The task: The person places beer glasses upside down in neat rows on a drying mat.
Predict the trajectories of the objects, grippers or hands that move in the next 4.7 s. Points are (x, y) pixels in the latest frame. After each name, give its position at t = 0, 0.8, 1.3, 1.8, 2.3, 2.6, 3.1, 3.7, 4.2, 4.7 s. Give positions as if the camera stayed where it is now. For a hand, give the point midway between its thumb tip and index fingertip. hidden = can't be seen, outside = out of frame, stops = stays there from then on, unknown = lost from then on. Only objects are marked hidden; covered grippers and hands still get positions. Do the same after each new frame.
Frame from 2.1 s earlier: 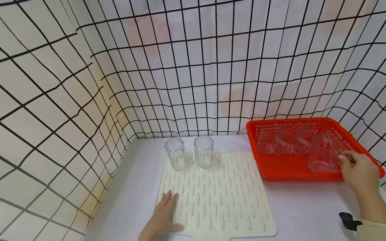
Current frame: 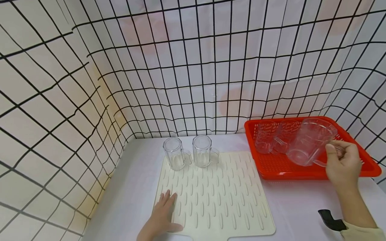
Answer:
clear beer glass with handle: (310, 142) (285, 143) (271, 145) (257, 149) (240, 156) (233, 161) (225, 169) (224, 171) (224, 172) (222, 178)
left hand: (182, 209) (182, 209) (182, 209) (182, 209) (182, 209) (182, 209) (182, 209) (194, 197) (213, 188) (216, 185)
right hand: (332, 141) (306, 144) (292, 146) (278, 151) (259, 157) (251, 161) (243, 168) (241, 170) (241, 171) (238, 177)

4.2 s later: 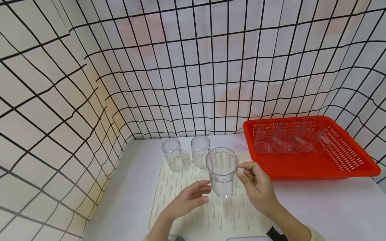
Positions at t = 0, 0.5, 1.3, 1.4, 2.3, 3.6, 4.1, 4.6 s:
clear beer glass with handle: (222, 173) (220, 178) (208, 197) (208, 199) (216, 195) (215, 183) (215, 180) (219, 181)
left hand: (211, 188) (215, 185) (226, 188) (227, 189) (212, 175) (214, 184) (214, 183) (219, 180)
right hand: (239, 172) (236, 178) (227, 198) (227, 199) (237, 185) (240, 175) (240, 176) (241, 180)

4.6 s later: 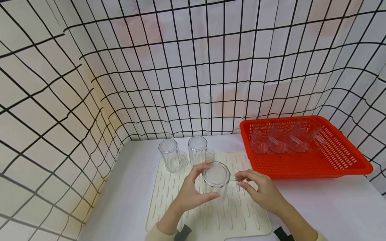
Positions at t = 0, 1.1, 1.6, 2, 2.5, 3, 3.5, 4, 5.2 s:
clear beer glass with handle: (216, 181) (226, 156) (228, 153) stops
left hand: (216, 180) (227, 151) (228, 146) (227, 146) (227, 145) (224, 148) (214, 170) (191, 195) (174, 210)
right hand: (238, 180) (246, 157) (244, 153) (241, 151) (241, 151) (247, 148) (255, 156) (258, 159) (278, 140)

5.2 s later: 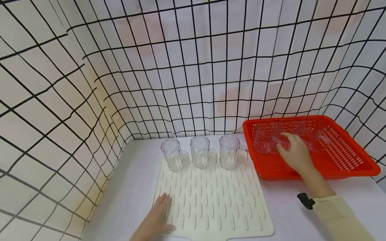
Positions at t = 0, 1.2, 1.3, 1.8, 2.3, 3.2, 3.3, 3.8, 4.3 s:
clear beer glass with handle: (264, 139) (263, 139) (263, 139) (264, 140) (265, 144) (269, 134) (267, 135) (252, 141) (232, 150)
right hand: (282, 140) (275, 143) (274, 143) (274, 146) (274, 140) (287, 136) (286, 137) (273, 146) (254, 154)

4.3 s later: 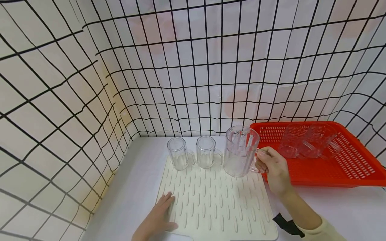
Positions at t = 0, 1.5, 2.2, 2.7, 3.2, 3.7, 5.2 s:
clear beer glass with handle: (240, 152) (217, 175) (209, 190) (208, 199) (209, 201) (210, 196) (195, 195)
left hand: (179, 210) (202, 189) (213, 181) (209, 180) (211, 182) (206, 175) (193, 187)
right hand: (262, 157) (239, 178) (230, 196) (228, 209) (231, 211) (236, 188) (213, 193)

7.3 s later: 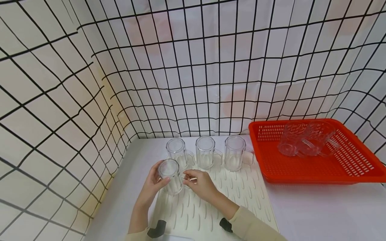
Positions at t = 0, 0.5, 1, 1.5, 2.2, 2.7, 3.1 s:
left hand: (169, 169) (169, 177) (170, 188) (176, 205) (179, 212) stops
right hand: (186, 177) (192, 177) (210, 172) (250, 157) (306, 138) (316, 138) (312, 139)

